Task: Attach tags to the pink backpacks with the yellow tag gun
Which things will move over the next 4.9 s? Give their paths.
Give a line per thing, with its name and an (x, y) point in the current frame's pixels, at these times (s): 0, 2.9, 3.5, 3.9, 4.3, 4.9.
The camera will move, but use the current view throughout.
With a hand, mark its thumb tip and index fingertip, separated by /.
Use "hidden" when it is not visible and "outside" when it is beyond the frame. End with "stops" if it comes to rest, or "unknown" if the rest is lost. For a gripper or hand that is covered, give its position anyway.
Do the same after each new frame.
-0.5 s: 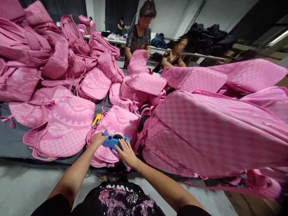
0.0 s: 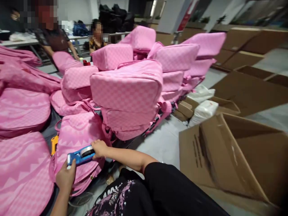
small white piece: hidden (211, 88) (206, 101) (199, 122) (194, 142) outside
left hand: (75, 160)/(69, 161) (212, 85)/(207, 90) (212, 98)/(204, 102) (200, 120)/(197, 123) (192, 137)/(191, 143) (168, 215)/(158, 212)

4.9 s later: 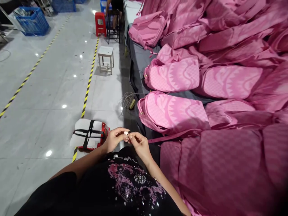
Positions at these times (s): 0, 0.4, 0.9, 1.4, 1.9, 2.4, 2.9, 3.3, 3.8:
small white piece: (126, 134) (135, 99) (148, 84) (145, 70) (147, 72) (154, 78) (154, 76) (154, 74) (156, 74)
left hand: (127, 135)/(128, 131) (136, 100)/(134, 101) (149, 84)/(148, 85) (144, 70)/(144, 71) (148, 71)/(148, 74) (154, 76)/(153, 80) (159, 72)/(155, 79) (156, 72)/(154, 77) (155, 72)/(157, 76)
right hand: (130, 135)/(128, 138) (138, 99)/(136, 97) (154, 80)/(151, 85) (145, 69)/(143, 73) (149, 69)/(147, 75) (155, 73)/(151, 80) (156, 72)/(152, 79) (155, 71)/(150, 77) (158, 72)/(154, 75)

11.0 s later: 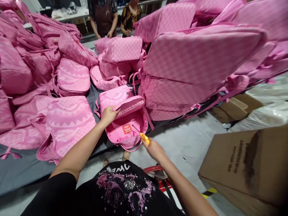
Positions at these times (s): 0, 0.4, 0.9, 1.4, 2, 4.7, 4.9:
yellow tag gun: (145, 139) (145, 135) (154, 127) (116, 122) (143, 127) (97, 151) (81, 155)
pink shark-print backpack: (68, 126) (68, 126) (68, 126) (68, 126) (68, 126) (71, 114) (74, 121)
left hand: (120, 110)/(116, 114) (120, 108)/(116, 113) (119, 108)/(116, 113) (119, 107)/(117, 111) (112, 103)/(111, 107) (22, 139)/(26, 135) unknown
right hand: (142, 141)/(146, 143) (145, 133)/(150, 134) (152, 127)/(157, 129) (117, 132)/(122, 131) (140, 127)/(145, 129) (89, 155)/(97, 157) (73, 157)/(83, 158)

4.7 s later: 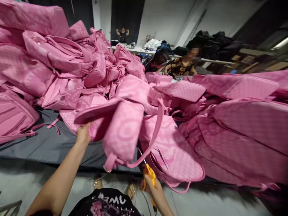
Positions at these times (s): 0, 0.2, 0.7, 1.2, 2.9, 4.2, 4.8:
yellow tag gun: (150, 175) (142, 171) (139, 160) (122, 143) (136, 184) (134, 170) (133, 173)
pink shark-print backpack: (119, 120) (118, 127) (115, 145) (118, 144) (116, 137) (121, 131) (120, 130)
right hand: (145, 175)/(143, 180) (136, 169)/(136, 174) (137, 164)/(135, 164) (117, 141)/(119, 142) (135, 185)/(138, 187) (131, 173)/(135, 174) (130, 173)/(133, 175)

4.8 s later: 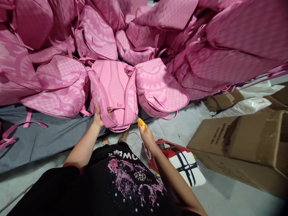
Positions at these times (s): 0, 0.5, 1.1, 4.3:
yellow tag gun: (141, 124) (132, 142) (133, 144) (144, 110)
left hand: (96, 106)/(110, 106) (114, 122)/(109, 110) (114, 137)/(115, 126) (98, 85)/(102, 92)
right hand: (140, 125)/(141, 125) (132, 147)/(134, 146) (131, 146)/(134, 145) (141, 112)/(143, 115)

